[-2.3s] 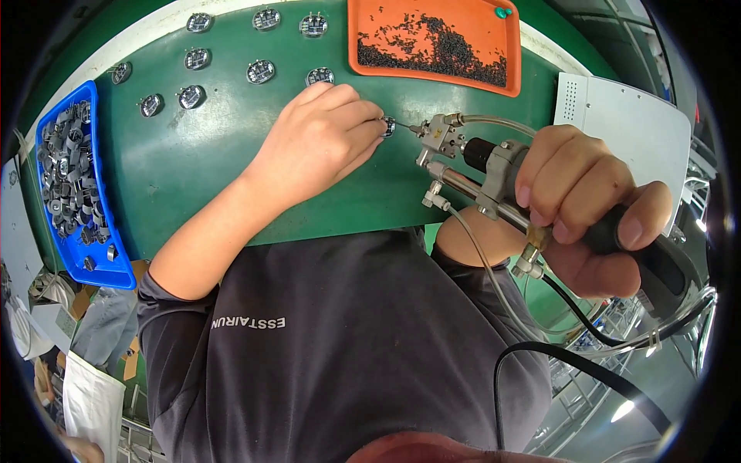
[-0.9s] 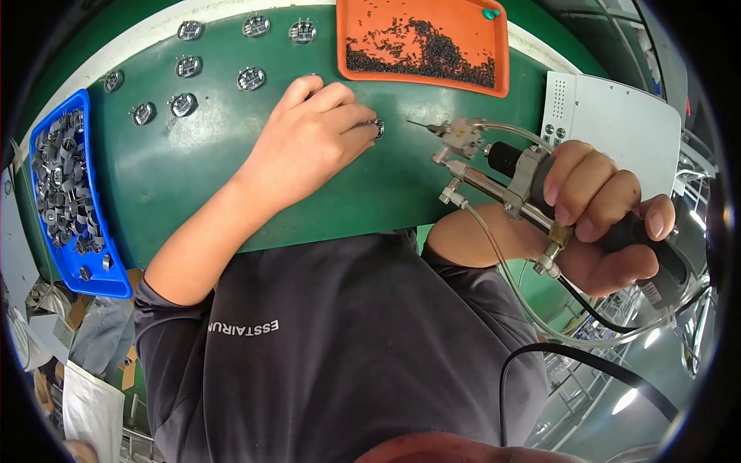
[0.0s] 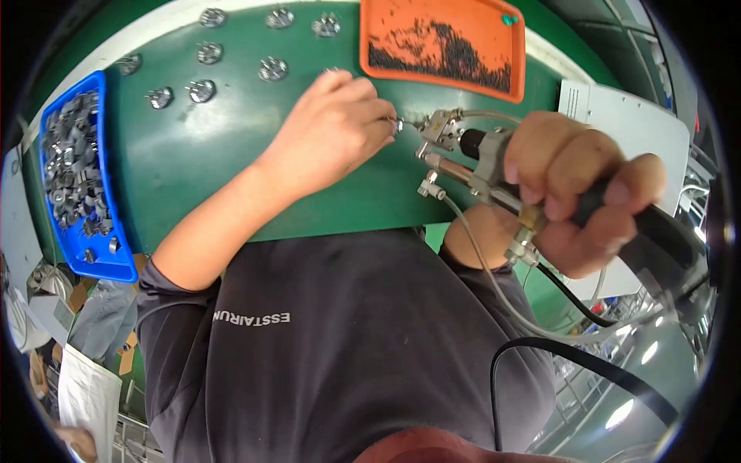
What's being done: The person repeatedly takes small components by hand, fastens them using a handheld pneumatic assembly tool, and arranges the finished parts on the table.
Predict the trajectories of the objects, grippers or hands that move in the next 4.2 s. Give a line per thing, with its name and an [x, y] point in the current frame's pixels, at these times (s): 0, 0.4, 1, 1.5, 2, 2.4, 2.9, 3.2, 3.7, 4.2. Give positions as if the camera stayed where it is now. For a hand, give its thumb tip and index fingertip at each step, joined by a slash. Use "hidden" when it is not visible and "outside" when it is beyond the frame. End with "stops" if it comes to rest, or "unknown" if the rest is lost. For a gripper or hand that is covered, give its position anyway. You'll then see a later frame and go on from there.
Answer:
handheld pneumatic screwdriver: [515, 168] [554, 198] [515, 191] [501, 186] [550, 207] [553, 199] [559, 184] [554, 184] [556, 185] [567, 210]
small round metal component: hidden hidden hidden hidden hidden hidden hidden [390, 130] [389, 133] [438, 128]
left hand: [385, 141]/[385, 131] [379, 144]/[381, 135] [377, 141]/[384, 128] [377, 141]/[374, 138] [126, 125]/[118, 122] outside outside [376, 144]/[376, 132] [386, 158]/[388, 144] [430, 139]/[433, 128]
right hand: [625, 282]/[620, 216] [644, 312]/[664, 251] [619, 317]/[627, 247] [589, 307]/[597, 236] [611, 307]/[632, 252] [617, 301]/[634, 241] [636, 293]/[649, 236] [635, 295]/[655, 232] [650, 288]/[666, 233] [633, 327]/[660, 276]

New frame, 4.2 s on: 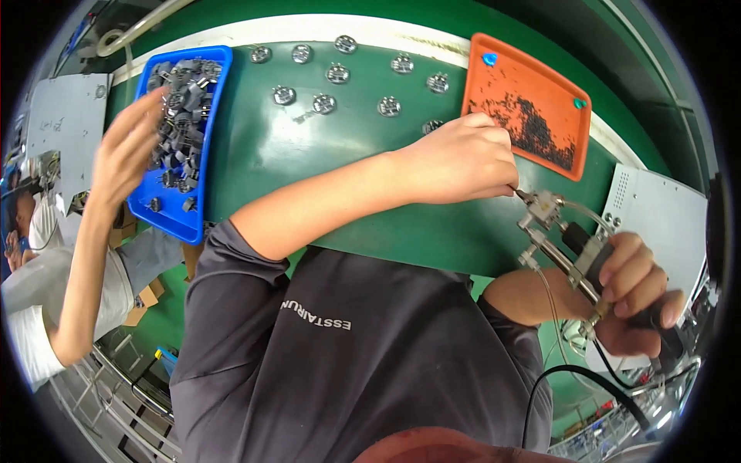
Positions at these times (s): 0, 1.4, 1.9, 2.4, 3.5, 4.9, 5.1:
handheld pneumatic screwdriver: [600, 264] [579, 235] [565, 224] [577, 231] [608, 258] [556, 227] [552, 247]
small round metal component: [509, 185] [469, 180] [470, 178] [472, 181] [470, 178] [476, 179] [468, 179]
left hand: [502, 193]/[506, 184] [456, 193]/[459, 184] [458, 188]/[458, 179] [462, 193]/[463, 183] [456, 198]/[466, 188] [459, 191]/[463, 184] [453, 187]/[458, 179]
right hand: [641, 372]/[668, 322] [644, 340]/[656, 278] [636, 332]/[641, 269] [644, 289]/[648, 262] [669, 346]/[685, 302] [595, 320]/[615, 275] [592, 321]/[616, 279]

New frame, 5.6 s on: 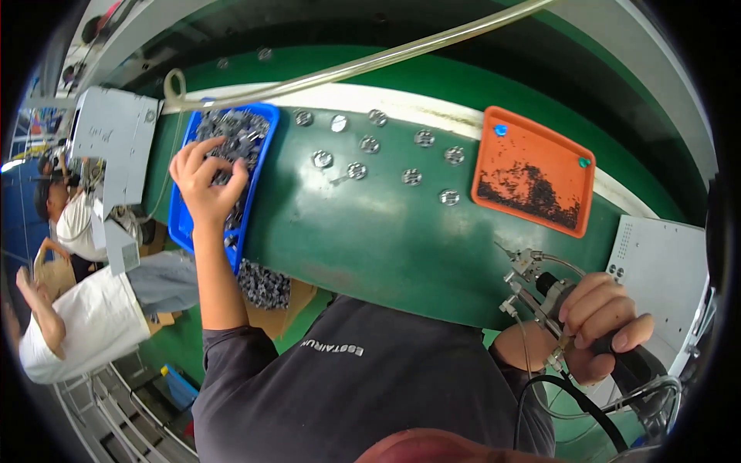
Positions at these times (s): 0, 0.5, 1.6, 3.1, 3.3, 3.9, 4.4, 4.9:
handheld pneumatic screwdriver: [567, 303] [570, 301] [557, 291] [556, 293] [577, 305] [548, 298] [532, 290] [566, 310]
left hand: [240, 153]/[232, 159] [386, 24]/[388, 15] [475, 251]/[481, 245] [476, 254]/[482, 246] [473, 253]/[479, 246] [473, 252]/[479, 245] [475, 254]/[470, 252] [265, 156]/[259, 152]
right hand: [596, 382]/[619, 341] [604, 368]/[624, 328] [609, 375]/[612, 324] [606, 335]/[623, 306] [634, 382]/[647, 338] [601, 384]/[606, 333] [583, 343]/[589, 314] [610, 379]/[627, 341]

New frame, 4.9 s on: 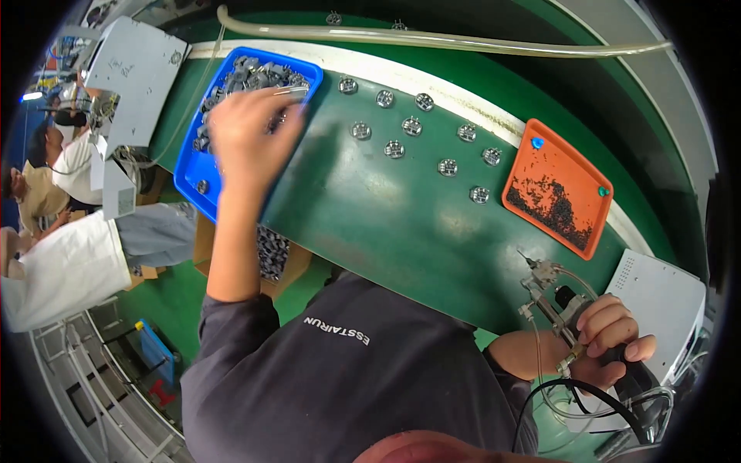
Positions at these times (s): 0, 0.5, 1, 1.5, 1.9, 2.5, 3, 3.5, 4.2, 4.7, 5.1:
handheld pneumatic screwdriver: [581, 316] [583, 310] [580, 305] [577, 300] [575, 293] [592, 310] [577, 305] [594, 337] [590, 318] [570, 304] [565, 300]
small round metal component: [399, 25] [476, 116] [514, 184] [508, 249] [508, 247] [504, 246] [505, 239] [510, 251] stops
left hand: [299, 117]/[294, 112] [399, 35]/[395, 19] [484, 184]/[490, 172] [490, 254]/[497, 247] [493, 252]/[498, 246] [491, 253]/[494, 247] [494, 259]/[503, 246] [543, 215]/[554, 198] [492, 255]/[496, 247] stops

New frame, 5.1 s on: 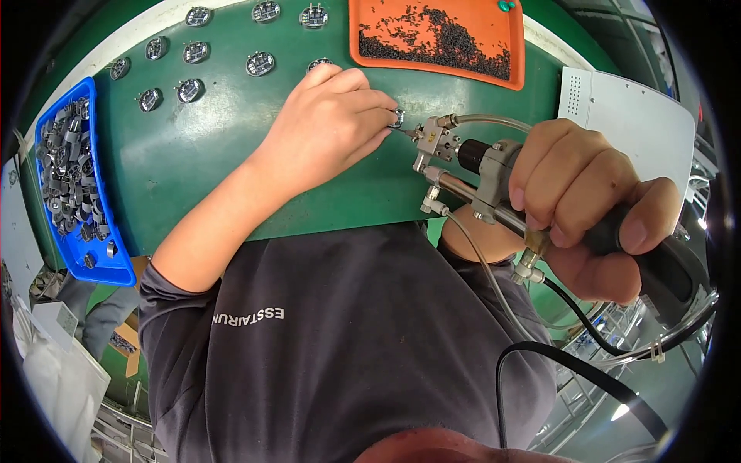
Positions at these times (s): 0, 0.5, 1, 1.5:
handheld pneumatic screwdriver: [519, 179] [511, 211] [578, 193] [575, 185]
small round metal component: [396, 117] [403, 124] [73, 234] hidden
left hand: [381, 131]/[385, 118] [379, 140]/[373, 138] [80, 210]/[74, 215] outside
right hand: [624, 316]/[632, 249] [582, 296]/[606, 233] [642, 301]/[662, 239] [657, 278]/[675, 218]

